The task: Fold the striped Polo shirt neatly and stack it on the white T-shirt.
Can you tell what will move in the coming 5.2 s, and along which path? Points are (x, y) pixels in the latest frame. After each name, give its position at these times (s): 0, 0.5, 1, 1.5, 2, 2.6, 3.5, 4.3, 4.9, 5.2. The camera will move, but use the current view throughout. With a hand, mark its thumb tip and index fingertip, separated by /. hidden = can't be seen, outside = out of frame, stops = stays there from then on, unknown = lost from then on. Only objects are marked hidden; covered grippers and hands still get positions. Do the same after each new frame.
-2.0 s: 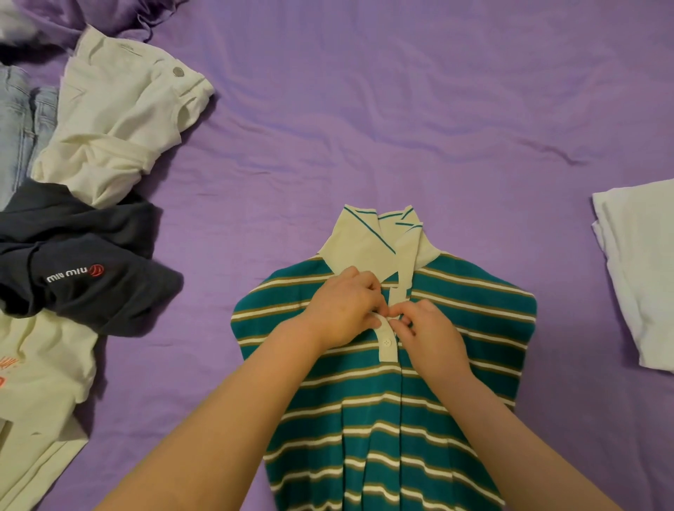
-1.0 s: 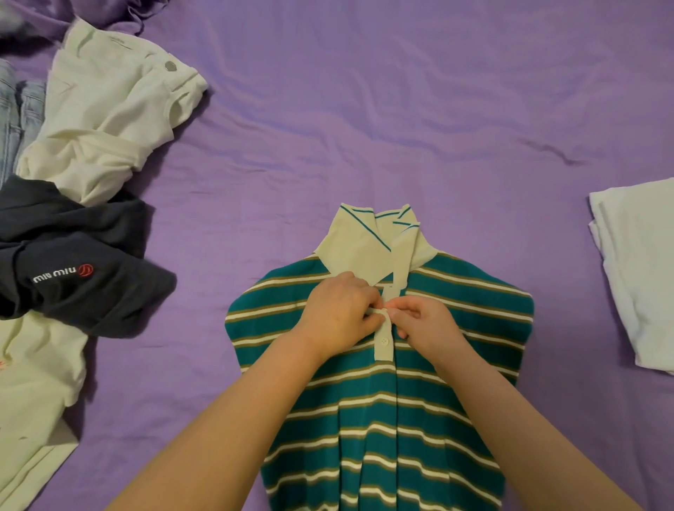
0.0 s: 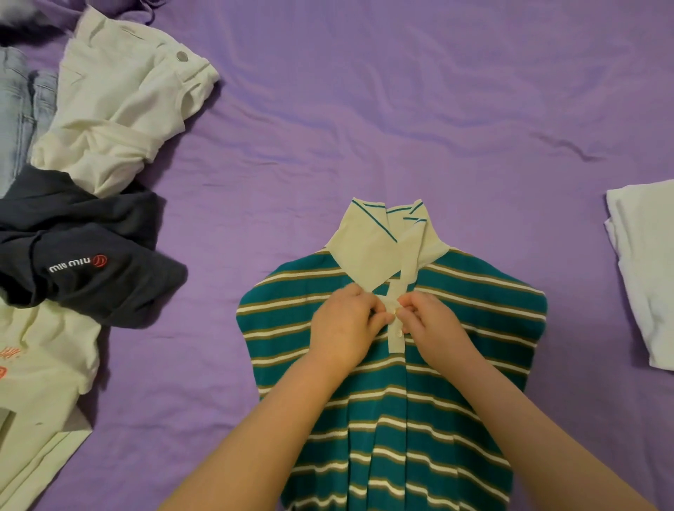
left hand: (394, 308)/(382, 313) (391, 310)/(387, 314) (369, 203)/(344, 203) (343, 233)/(342, 233) (318, 252)/(329, 250) (324, 261)/(312, 228) (323, 252)/(332, 249) (348, 251)/(341, 207) (285, 279)/(274, 279) (303, 284)/(286, 245)
right hand: (397, 305)/(390, 303) (399, 302)/(397, 298) (408, 206)/(424, 190) (430, 214)/(433, 218) (463, 246)/(451, 245) (448, 236)/(448, 231) (435, 250)/(430, 249) (425, 248)/(435, 229) (407, 256)/(431, 219) (421, 271)/(443, 239)

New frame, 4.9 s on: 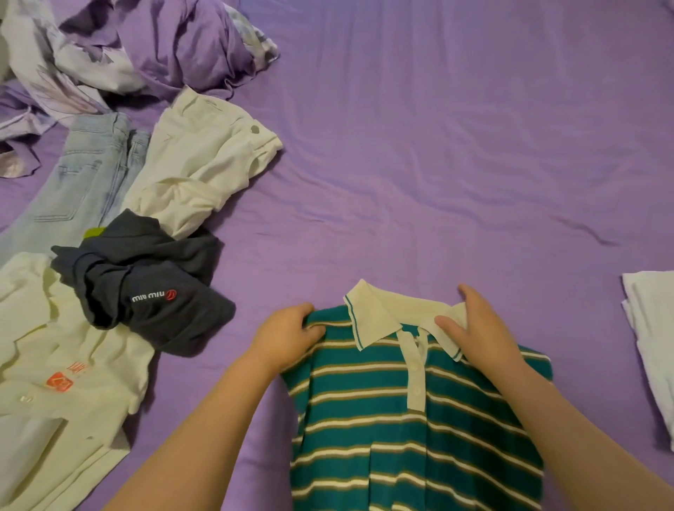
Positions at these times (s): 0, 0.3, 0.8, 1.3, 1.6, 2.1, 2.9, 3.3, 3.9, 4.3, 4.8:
green striped polo shirt: (416, 434) (413, 439) (410, 439) (411, 445) (416, 448) (416, 464) (414, 485) (414, 504) (409, 494) (410, 484) (419, 498)
left hand: (323, 326)/(313, 325) (339, 332)/(327, 295) (470, 392)/(472, 338) (463, 415)/(460, 357) (449, 415)/(437, 355) outside/(400, 496) outside outside outside outside outside
right hand: (435, 315)/(458, 283) (448, 331)/(468, 303) (513, 337)/(527, 335) (462, 306)/(463, 292) (461, 326)/(460, 291) outside outside outside outside outside outside

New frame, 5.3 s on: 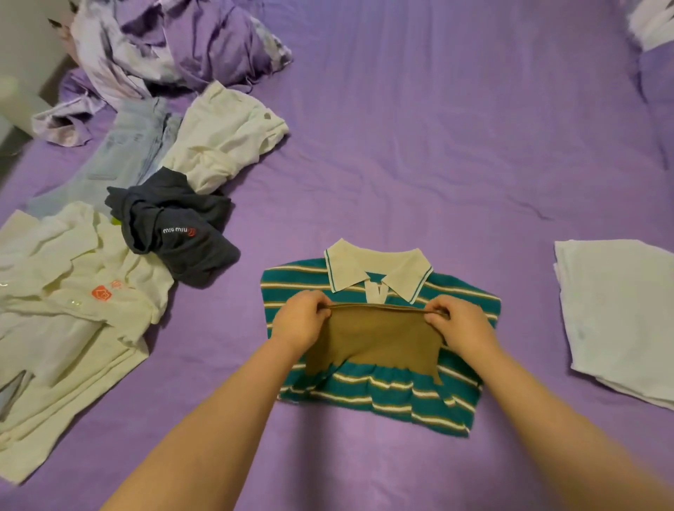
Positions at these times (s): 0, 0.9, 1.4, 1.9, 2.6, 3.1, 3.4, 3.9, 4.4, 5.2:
green striped polo shirt: (379, 348) (355, 286) (344, 291) (345, 295) (339, 285) (419, 308) (442, 318) (465, 311) outside outside
left hand: (327, 305)/(330, 303) (315, 310)/(302, 313) (294, 314)/(279, 309) (305, 313)/(296, 298) (316, 307)/(313, 278) (390, 329)/(377, 299) (384, 325)/(363, 308) (407, 283)/(421, 300) (572, 267)/(570, 274) (581, 346)/(553, 324)
right hand: (424, 313)/(422, 309) (361, 337)/(374, 328) (364, 347)/(384, 330) (346, 345)/(368, 307) (326, 281)/(341, 273) (449, 302)/(446, 295) (473, 322)/(492, 307) (470, 311)/(468, 310) outside (637, 362)/(662, 335)

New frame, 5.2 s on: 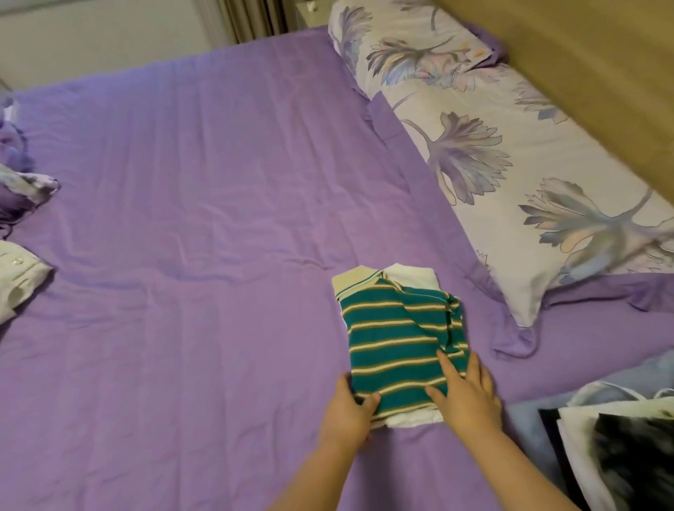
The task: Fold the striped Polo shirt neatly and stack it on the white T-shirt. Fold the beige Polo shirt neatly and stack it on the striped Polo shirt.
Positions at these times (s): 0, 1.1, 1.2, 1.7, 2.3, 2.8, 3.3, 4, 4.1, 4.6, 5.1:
left hand: (374, 391)/(355, 373) outside outside outside outside outside outside unknown
right hand: (426, 383)/(439, 344) outside outside outside outside outside outside unknown

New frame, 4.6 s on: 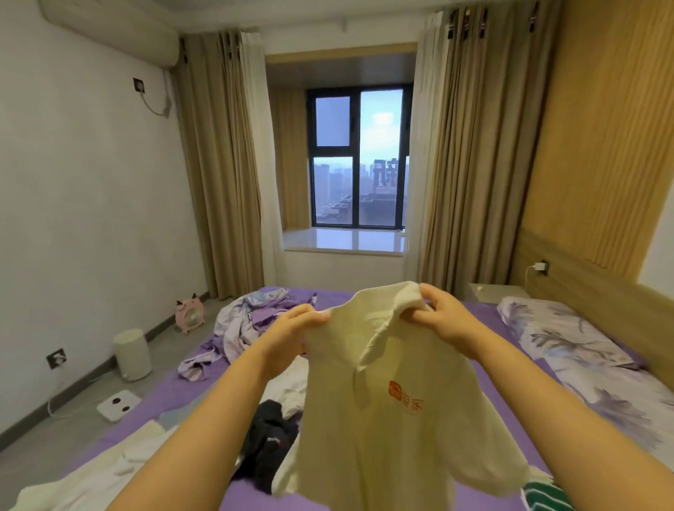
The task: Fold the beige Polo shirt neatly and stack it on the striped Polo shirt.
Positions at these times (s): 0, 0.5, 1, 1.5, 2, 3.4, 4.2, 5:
beige polo shirt with orange logo: (384, 416) (518, 441) (557, 443) (497, 480) outside outside outside outside
left hand: (334, 315)/(316, 323) (454, 376)/(462, 396) (519, 456)/(523, 432) (435, 372)/(424, 373) (400, 468)/(392, 472) (350, 475)/(345, 480) (380, 447)/(366, 444) (364, 448)/(367, 451)
right hand: (400, 313)/(395, 299) (485, 319)/(468, 301) (558, 302)/(537, 286) (565, 353)/(549, 343) (510, 429)/(498, 423) (422, 493)/(429, 503) (411, 457)/(413, 463) (406, 450)/(408, 461)

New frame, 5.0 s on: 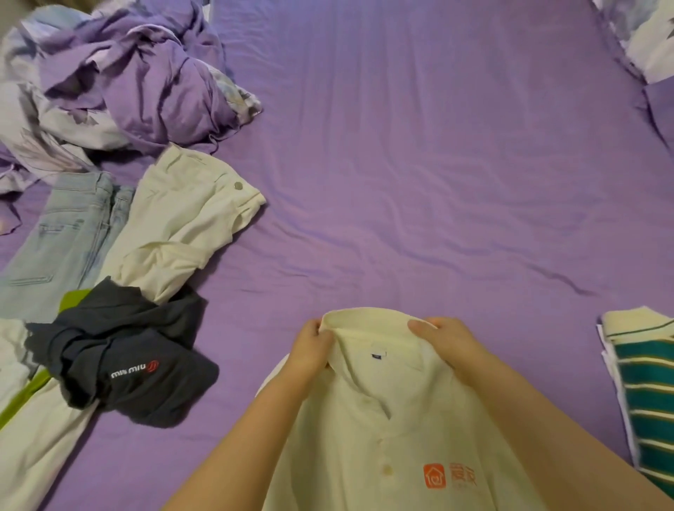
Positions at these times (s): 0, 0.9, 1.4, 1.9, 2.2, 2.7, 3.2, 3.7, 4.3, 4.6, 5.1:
beige polo shirt with orange logo: (390, 458) (386, 483) (387, 482) (387, 481) (380, 466) (384, 453) (386, 455) (390, 460) (433, 484) (423, 500) outside
left hand: (328, 333)/(335, 331) (311, 394)/(311, 344) (341, 368)/(352, 341) (343, 366)/(350, 360) (349, 341)/(338, 327) (374, 375)/(363, 370) (362, 325)/(363, 314) (433, 355)/(452, 347) (480, 348)/(477, 338) (481, 413)/(486, 386) (445, 495)/(438, 465)
right hand: (408, 323)/(411, 336) (427, 343)/(424, 319) (427, 353)/(409, 327) (399, 377)/(395, 370) (389, 343)/(398, 344) (425, 343)/(420, 322) (417, 338)/(435, 347) (468, 387)/(474, 389) (593, 399)/(601, 406) (571, 428)/(555, 401) (502, 495)/(471, 452)

